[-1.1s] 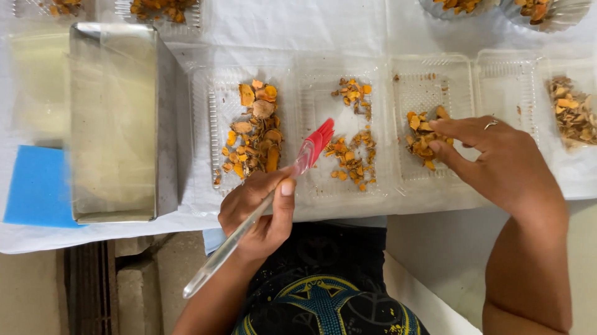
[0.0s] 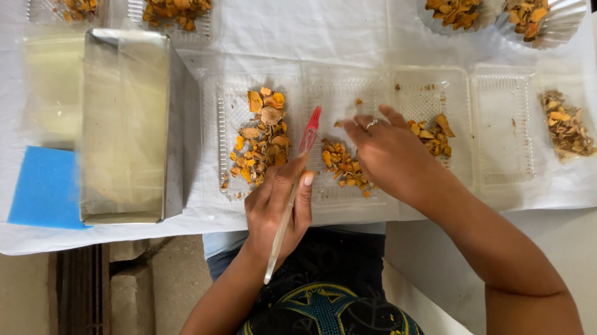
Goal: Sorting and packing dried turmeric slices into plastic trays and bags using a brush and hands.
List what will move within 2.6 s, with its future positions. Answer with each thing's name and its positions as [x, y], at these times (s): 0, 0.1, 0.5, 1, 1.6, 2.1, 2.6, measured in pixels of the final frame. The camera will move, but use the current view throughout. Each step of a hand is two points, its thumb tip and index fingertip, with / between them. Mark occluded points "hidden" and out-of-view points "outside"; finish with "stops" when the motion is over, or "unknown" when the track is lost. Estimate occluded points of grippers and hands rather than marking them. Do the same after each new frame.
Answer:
pile of small dried turmeric pieces: [344, 166] [344, 166] [344, 166] [344, 166] [333, 168] [330, 161] [336, 165]
right hand: [364, 146]/[345, 124] [367, 149]/[347, 128] [363, 159]/[346, 129] [359, 158]/[334, 135] [364, 192]/[343, 152] [357, 161]/[349, 148] [342, 183]/[334, 144]

